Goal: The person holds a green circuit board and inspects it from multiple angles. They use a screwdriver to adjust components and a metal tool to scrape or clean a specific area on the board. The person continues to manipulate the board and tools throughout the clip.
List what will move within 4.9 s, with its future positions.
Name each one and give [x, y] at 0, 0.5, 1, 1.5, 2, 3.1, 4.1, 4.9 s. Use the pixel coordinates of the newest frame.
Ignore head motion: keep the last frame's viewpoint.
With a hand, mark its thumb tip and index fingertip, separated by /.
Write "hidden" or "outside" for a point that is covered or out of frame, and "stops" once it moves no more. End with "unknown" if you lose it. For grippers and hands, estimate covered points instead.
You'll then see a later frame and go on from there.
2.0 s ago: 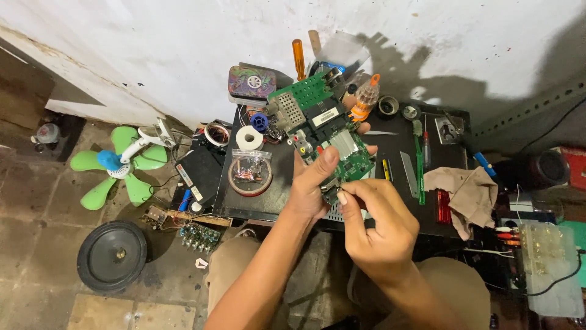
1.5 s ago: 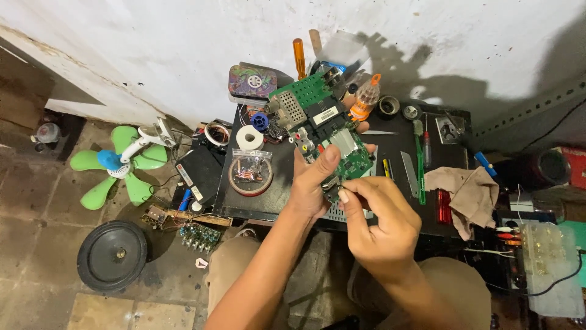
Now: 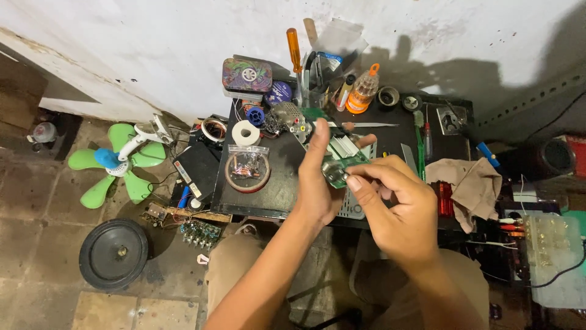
green circuit board: [330, 145] [326, 139] [327, 138] [333, 144] [336, 148] [343, 152] [251, 141] [269, 136]
left hand: [318, 124]/[352, 131] [329, 132]/[348, 121] [329, 135]/[353, 121] [324, 126]/[355, 127] [331, 125]/[359, 130] [307, 116]/[374, 138] [202, 144]/[262, 83] [248, 137]/[280, 92]
right hand: [354, 179]/[347, 171] [351, 179]/[348, 183] [351, 188]/[343, 177] [352, 182]/[343, 177] [352, 178]/[343, 175] [391, 164]/[389, 157] [453, 136]/[446, 137] [398, 128]/[398, 119]

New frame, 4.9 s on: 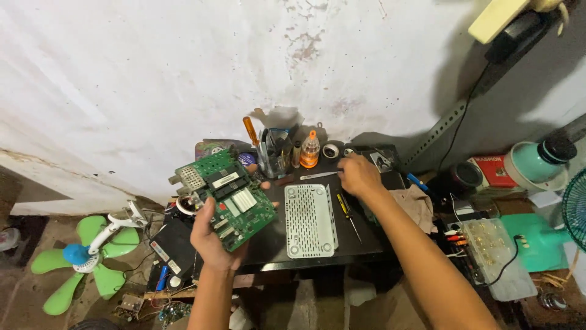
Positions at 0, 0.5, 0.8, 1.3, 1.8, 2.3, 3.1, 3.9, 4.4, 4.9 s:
green circuit board: [229, 194] [217, 195] [222, 191] [245, 176] [243, 177] [241, 178] [246, 181] [253, 184] stops
flat metal cutter blade: [352, 195] [352, 195] [352, 195] [335, 205] [306, 221] [283, 240] [287, 247] [283, 246] stops
left hand: [213, 197]/[234, 162] [198, 196]/[233, 167] [207, 186]/[243, 162] [236, 178]/[263, 150] [233, 180]/[258, 152] [227, 184]/[252, 149] [233, 192]/[260, 154] [238, 201]/[253, 195] stops
right hand: [340, 174]/[339, 168] [357, 193]/[364, 191] [357, 194]/[362, 192] [344, 194]/[349, 187] [302, 208]/[291, 199] [275, 231]/[272, 234] [276, 233]/[273, 242] stops

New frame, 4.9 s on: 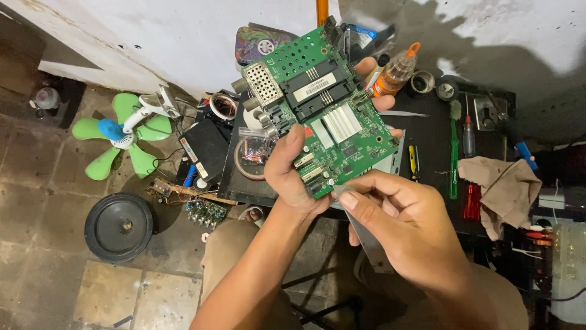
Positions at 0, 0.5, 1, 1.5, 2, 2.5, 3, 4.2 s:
flat metal cutter blade: [364, 233] [365, 230] [363, 224] [363, 223] [368, 222] [373, 222] [383, 213] [362, 222]
left hand: [298, 133]/[319, 132] [310, 152]/[306, 138] [303, 172]/[304, 142] [312, 173]/[307, 148] [357, 173]/[346, 195] [326, 193]/[313, 158] [295, 101]/[355, 75] [292, 107]/[348, 71]
right hand: [346, 197]/[334, 203] [349, 196]/[338, 202] [353, 196]/[341, 192] [352, 195]/[342, 194] [359, 196]/[350, 187] [354, 190]/[345, 195] [373, 194]/[355, 187] [343, 191]/[331, 193]

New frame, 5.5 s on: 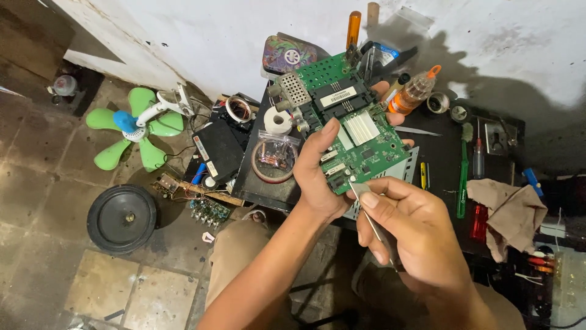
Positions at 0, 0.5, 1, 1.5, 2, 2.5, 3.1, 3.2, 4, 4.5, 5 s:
green circuit board: [343, 119] [343, 119] [346, 122] [347, 120] [347, 120] [346, 120] [355, 127] [356, 127] [354, 123] [338, 117] [329, 118]
left hand: [334, 121]/[384, 88] [326, 113]/[379, 89] [322, 108]/[380, 94] [333, 113]/[379, 91] [341, 122]/[381, 93] [337, 118]/[380, 97] [306, 100]/[388, 109] [306, 103]/[386, 108] [315, 109]/[387, 101] [308, 113]/[369, 87] [296, 112]/[358, 88]
right hand: [365, 193]/[349, 198] [367, 192]/[351, 196] [368, 194]/[352, 198] [372, 194]/[354, 199] [373, 193]/[354, 196] [370, 196]/[356, 198] [380, 193]/[362, 194] [379, 193]/[359, 197] [372, 193]/[355, 205] [369, 188]/[352, 200] [365, 186]/[347, 194]

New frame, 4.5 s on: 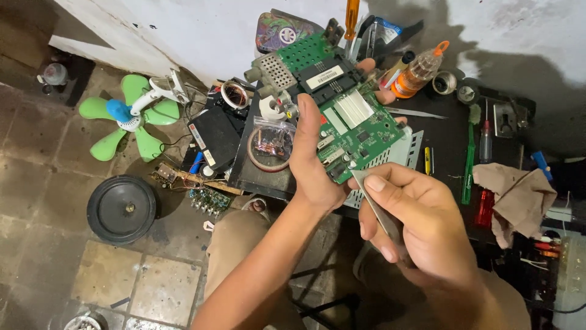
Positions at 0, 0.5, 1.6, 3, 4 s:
green circuit board: [336, 101] [326, 102] [324, 109] [350, 110] [339, 103]
flat metal cutter blade: [381, 215] [373, 211] [373, 207] [393, 212] [376, 217]
left hand: [303, 97]/[370, 67] [290, 97]/[358, 68] [287, 96]/[347, 75] [314, 88]/[381, 79] [335, 150]/[293, 110]

